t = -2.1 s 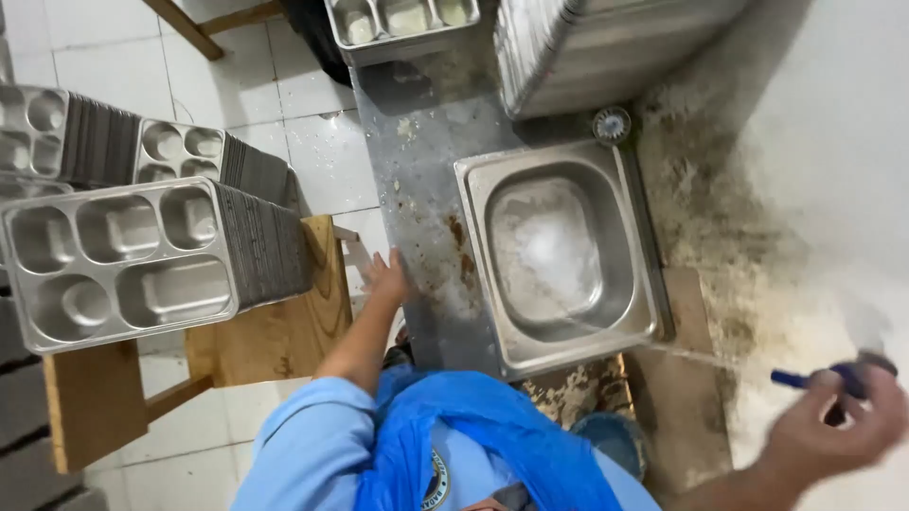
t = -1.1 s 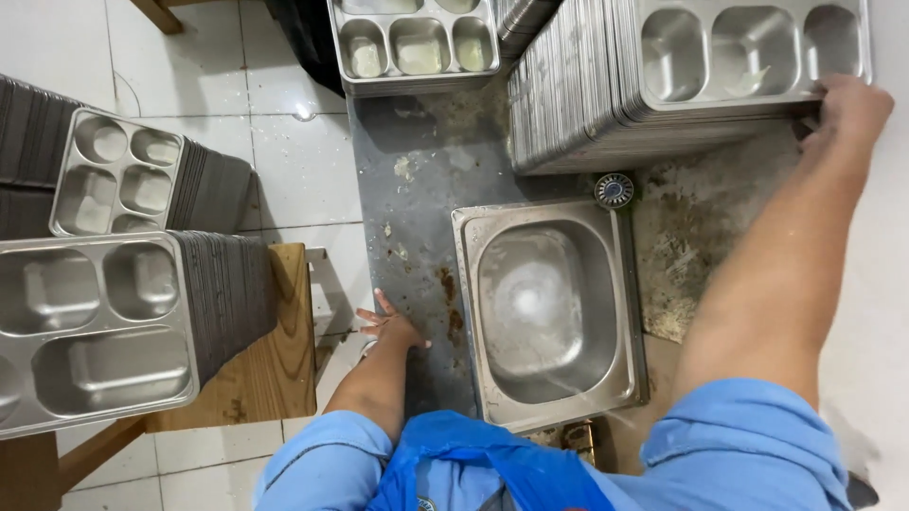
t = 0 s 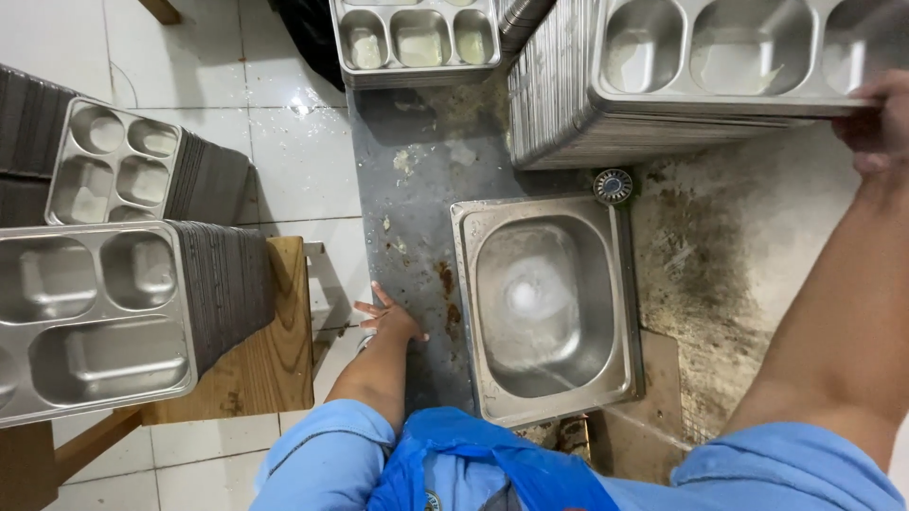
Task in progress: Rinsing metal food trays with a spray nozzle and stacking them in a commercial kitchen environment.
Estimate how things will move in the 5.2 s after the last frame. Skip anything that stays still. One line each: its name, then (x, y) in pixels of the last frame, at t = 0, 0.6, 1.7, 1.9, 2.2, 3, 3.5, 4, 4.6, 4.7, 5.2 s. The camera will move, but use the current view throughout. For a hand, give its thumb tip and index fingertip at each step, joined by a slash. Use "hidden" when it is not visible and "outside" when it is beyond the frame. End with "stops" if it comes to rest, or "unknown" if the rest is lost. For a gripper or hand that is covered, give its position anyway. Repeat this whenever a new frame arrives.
bunch of steel compartment trays: (750, 37) (773, 44) (634, 334) (590, 339) (564, 318) (540, 299) stops
bunch of steel compartment trays: hidden hidden hidden hidden hidden (669, 125) (702, 98) (727, 73) (739, 213) (724, 252) (598, 318)
left hand: (429, 339)/(376, 286) (426, 340)/(377, 285) (433, 336)/(377, 287) (449, 343)/(385, 282) (449, 344)/(390, 286) (436, 339)/(381, 288) (430, 342)/(375, 289) (428, 339)/(374, 285) (428, 351)/(390, 290) (434, 346)/(384, 287) (436, 342)/(383, 288)
right hand: (856, 91)/(862, 102) (890, 109)/outside (689, 423)/(695, 380) (627, 376)/(636, 370) (611, 319)/(606, 304) (751, 200)/(745, 198) (757, 110)/(794, 116) (820, 104)/(814, 111) (759, 308)/(768, 317) (772, 356)/(782, 351) (660, 360)/(677, 357)

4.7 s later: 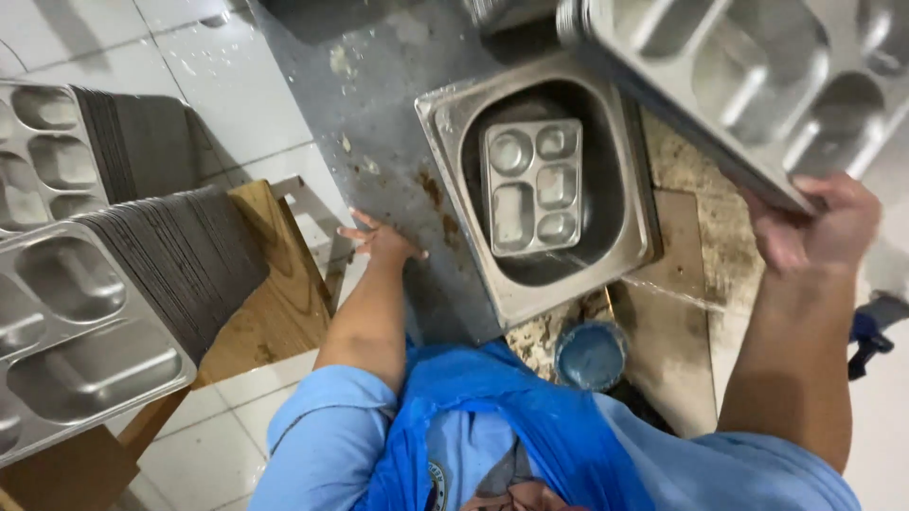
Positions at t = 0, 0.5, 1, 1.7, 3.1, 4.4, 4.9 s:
bunch of steel compartment trays: (753, 71) (597, 191) (540, 182) (527, 185) (527, 185) hidden hidden
bunch of steel compartment trays: hidden hidden hidden outside (642, 190) (517, 183) (517, 183)
right hand: (813, 194)/(824, 184) (674, 222)/(694, 214) (585, 159)/(583, 145) outside (742, 173)/(765, 136) outside outside

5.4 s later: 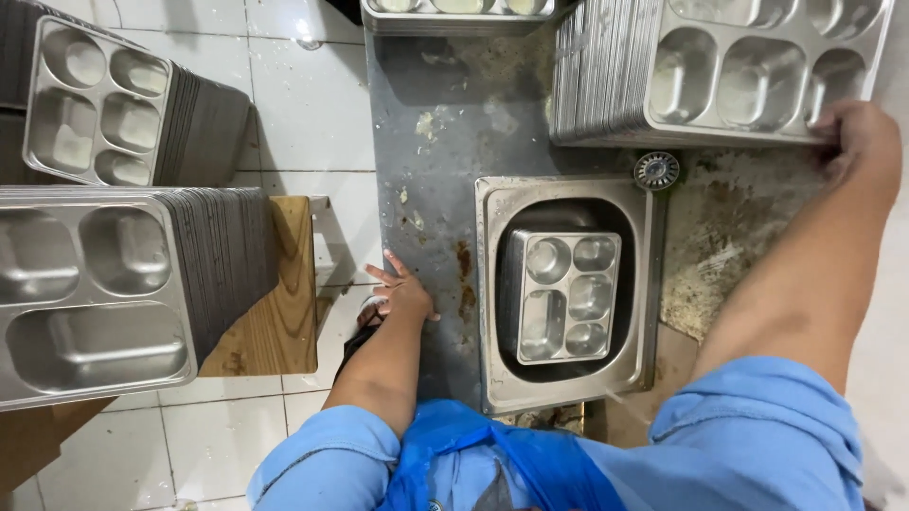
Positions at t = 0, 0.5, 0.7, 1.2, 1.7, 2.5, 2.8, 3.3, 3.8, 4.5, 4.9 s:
bunch of steel compartment trays: (764, 60) (767, 51) (776, 50) (786, 54) (745, 237) (597, 308) (577, 306) (596, 315) stops
left hand: (439, 316)/(383, 255) (440, 316)/(384, 254) (441, 316)/(385, 255) (442, 318)/(389, 255) (448, 319)/(392, 257) (448, 324)/(393, 255) (456, 330)/(404, 262) (470, 288)/(471, 278) (526, 327)/(525, 283) (532, 375)/(541, 366) (607, 424)/(623, 410)
right hand: (823, 125)/(832, 123) (851, 126)/(870, 125) (873, 122)/(890, 120) outside (790, 341)/(810, 306) (645, 270)/(649, 257) (613, 304)/(621, 287) (698, 446)/(696, 436) (705, 484)/(709, 471) outside outside

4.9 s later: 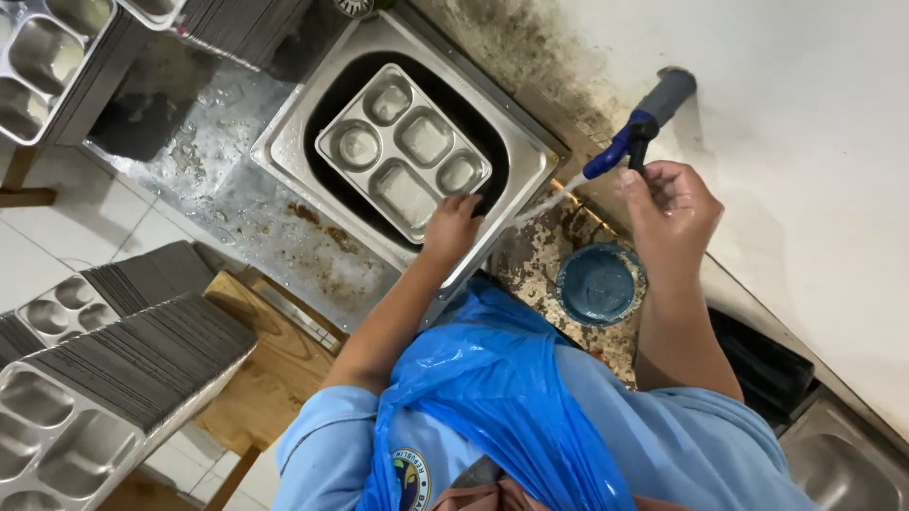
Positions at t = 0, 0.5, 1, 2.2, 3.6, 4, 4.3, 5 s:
single steel compartment tray: hidden hidden hidden hidden (451, 168) (429, 160) (438, 145) (495, 189)
left hand: (481, 222)/(478, 199) (615, 167)/(612, 142) (611, 166)/(613, 145) (446, 227)/(441, 198) (374, 210)/(383, 201) (364, 221)/(377, 210) (371, 208)/(392, 198) (410, 214)/(423, 213)
right hand: (627, 171)/(637, 171) (626, 181)/(630, 193) (623, 178)/(619, 202) (533, 283)/(533, 275) (539, 171)/(530, 166) (534, 177)/(527, 169) (537, 175)/(531, 165) (539, 164)/(532, 149)

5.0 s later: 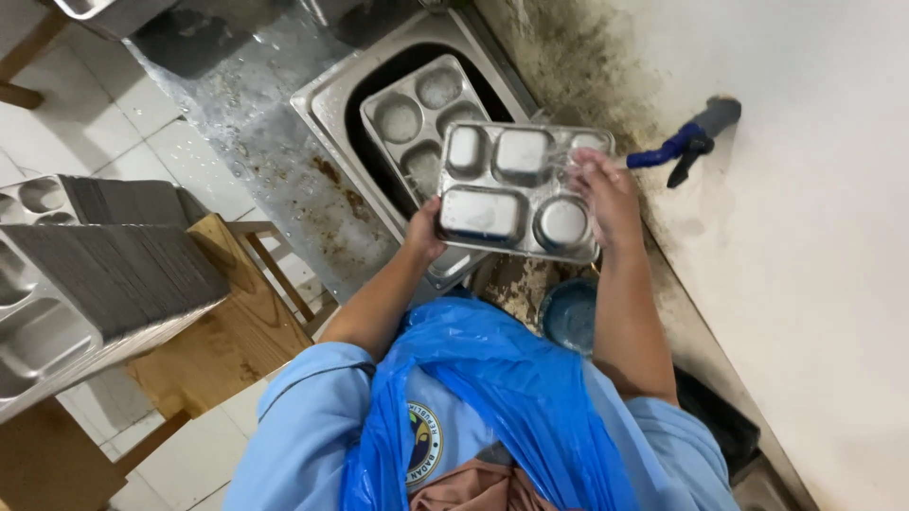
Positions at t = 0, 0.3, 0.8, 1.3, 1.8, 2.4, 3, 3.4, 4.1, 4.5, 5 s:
single steel compartment tray: (524, 190) (535, 205) (555, 210) (567, 212) (540, 171) (527, 169) (545, 169) (549, 168) (474, 182) (489, 177) (532, 159)
left hand: (438, 193)/(450, 196) (456, 188)/(462, 200) (473, 189)/(479, 198) (496, 187)/(499, 194) (453, 172)/(463, 172) (446, 166)/(457, 167) (501, 188)/(507, 183) (506, 181)/(517, 180) (391, 191)/(407, 192) (427, 146)/(453, 158) (474, 192)/(476, 171)
right hand: (587, 162)/(582, 150) (595, 168)/(588, 157) (594, 167)/(590, 153) (572, 175)/(565, 163) (573, 172)/(563, 163) (570, 179)/(553, 168) (583, 171)/(564, 162) (590, 182)/(573, 169) (550, 189)/(550, 186) (541, 227)/(537, 213) (544, 253)/(558, 232)

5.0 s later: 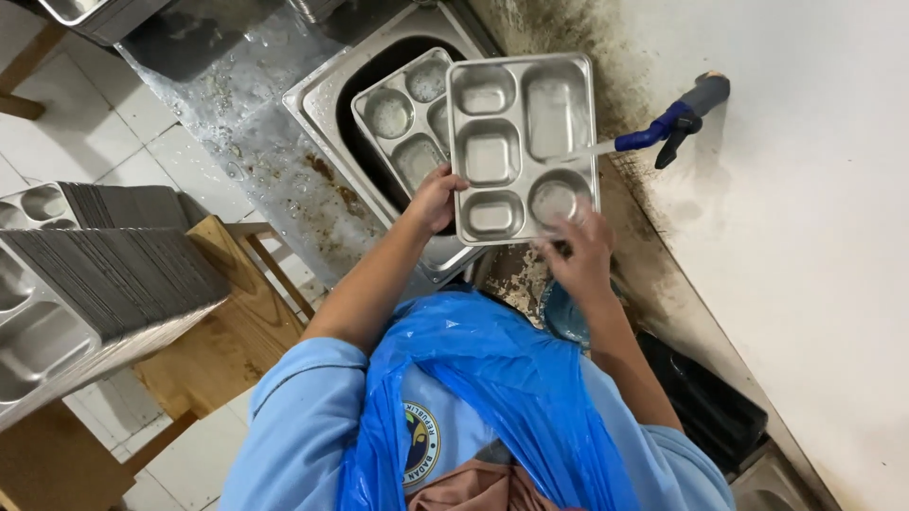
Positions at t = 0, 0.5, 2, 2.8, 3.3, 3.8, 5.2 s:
single steel compartment tray: (523, 148) (516, 125) (509, 184) (504, 158) (373, 219) (192, 400) (214, 372)
left hand: (465, 184)/(468, 162) (457, 170)/(454, 140) (466, 224)/(436, 182) (447, 177)/(436, 136) (330, 286)/(337, 278) (175, 438)/(141, 424) (278, 464)/(269, 464)
right hand: (535, 240)/(549, 218) (545, 198)/(569, 191) (529, 227)/(524, 225) (538, 214)/(541, 217) (523, 145)/(522, 150) (489, 211)/(488, 211) (502, 168)/(505, 174)

